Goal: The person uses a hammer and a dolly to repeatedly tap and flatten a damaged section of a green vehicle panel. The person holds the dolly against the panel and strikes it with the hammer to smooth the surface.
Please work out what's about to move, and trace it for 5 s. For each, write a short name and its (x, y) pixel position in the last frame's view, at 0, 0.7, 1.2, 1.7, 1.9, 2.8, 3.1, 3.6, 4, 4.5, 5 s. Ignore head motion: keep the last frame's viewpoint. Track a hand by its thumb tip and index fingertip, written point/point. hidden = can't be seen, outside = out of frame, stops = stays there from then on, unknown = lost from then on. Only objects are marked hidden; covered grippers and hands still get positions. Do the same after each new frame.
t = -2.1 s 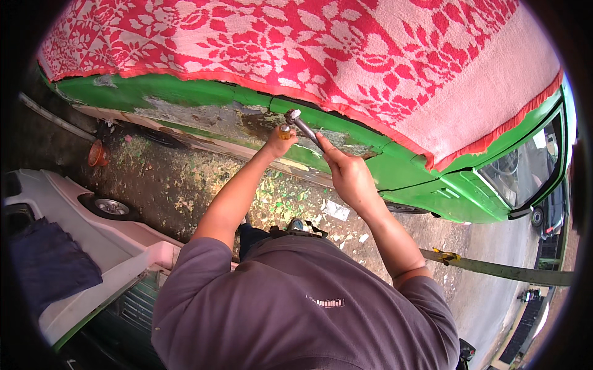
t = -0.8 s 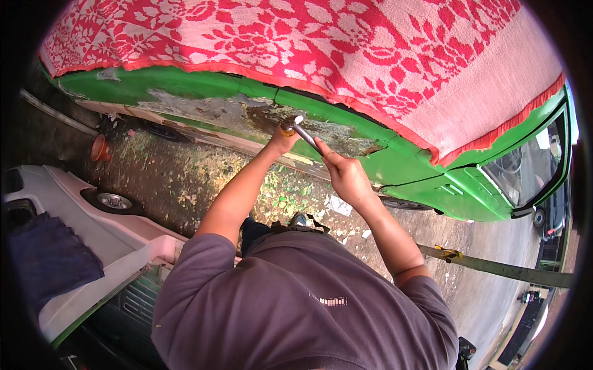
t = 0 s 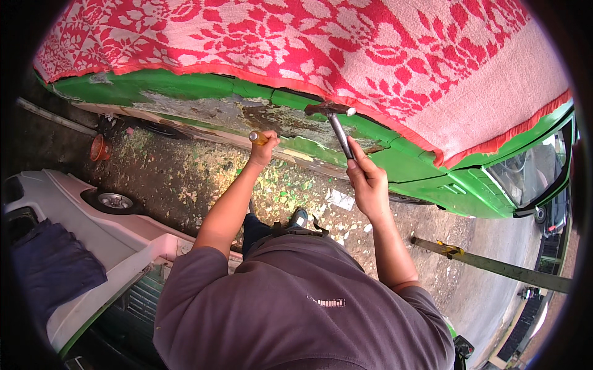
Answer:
metal hammer: (338, 129) (342, 126) (298, 138) (305, 133) (309, 125) (301, 132) (300, 135) (321, 125) (342, 133) (338, 135) (341, 146)
amber-handled chisel: (262, 139) (273, 131) (280, 135) (282, 134) (281, 136) (281, 131) (284, 132) (282, 135) (273, 136) (270, 133) (273, 139)
left hand: (277, 140)/(270, 145) (287, 134)/(279, 138) (294, 137)/(291, 139) (294, 135)/(291, 138) (294, 137)/(286, 140) (294, 136)/(291, 138) (295, 131)/(292, 136) (294, 135)/(288, 140) (287, 131)/(281, 140) (286, 133)/(277, 137) (286, 140)/(281, 143)
right hand: (347, 163)/(348, 139) (351, 161)/(352, 137) (323, 168)/(312, 143) (324, 162)/(315, 136) (330, 160)/(321, 131) (322, 163)/(313, 139) (319, 161)/(311, 135) (334, 158)/(332, 134) (351, 165)/(352, 143) (347, 164)/(346, 142) (352, 175)/(351, 155)

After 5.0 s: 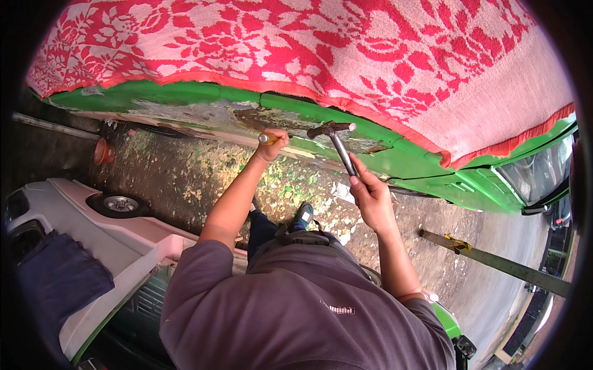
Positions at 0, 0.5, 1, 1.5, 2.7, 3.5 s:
metal hammer: (340, 149) (338, 149) (338, 153) (338, 152) (335, 151) (316, 135)
amber-handled chisel: (271, 139) (273, 136) (282, 135) (268, 137) (281, 135) (283, 129)
left hand: (284, 140)/(279, 142) (285, 141)/(277, 143) (292, 143)/(282, 142) (286, 136)/(278, 131) (291, 138)/(281, 140) (297, 133)/(287, 135)
right hand: (351, 180)/(351, 158) (348, 181)/(347, 157) (348, 184)/(348, 161) (348, 182)/(346, 158) (345, 181)/(345, 157) (329, 173)/(323, 143)

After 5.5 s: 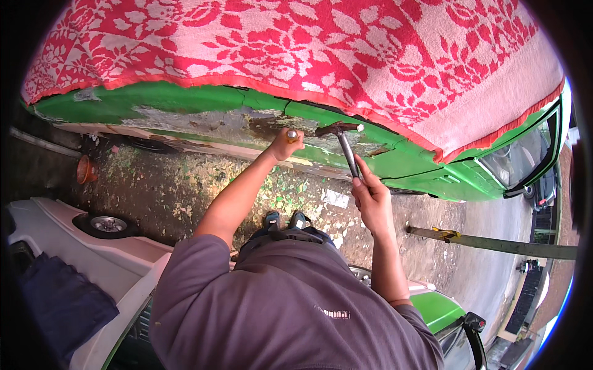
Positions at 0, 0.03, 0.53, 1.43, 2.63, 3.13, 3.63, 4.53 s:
metal hammer: (347, 149) (347, 150) (349, 142) (341, 125) (152, 121) (108, 127) (77, 126) (50, 113)
amber-handled chisel: (292, 137) (293, 137) (293, 135) (265, 166) (108, 181) (91, 188) (68, 183) (48, 138)
left hand: (302, 145)/(293, 147) (302, 145)/(294, 147) (304, 144)/(294, 145) (277, 166)/(272, 171) (113, 168)/(112, 175) (94, 180)/(93, 183) (71, 178)/(70, 179) (50, 132)/(50, 133)
right hand: (354, 182)/(355, 159) (353, 183)/(354, 160) (358, 175)/(359, 152) (360, 147)/(351, 126) (165, 129)/(163, 120) (118, 128)/(116, 124) (82, 127)/(83, 124) (52, 115)/(53, 111)

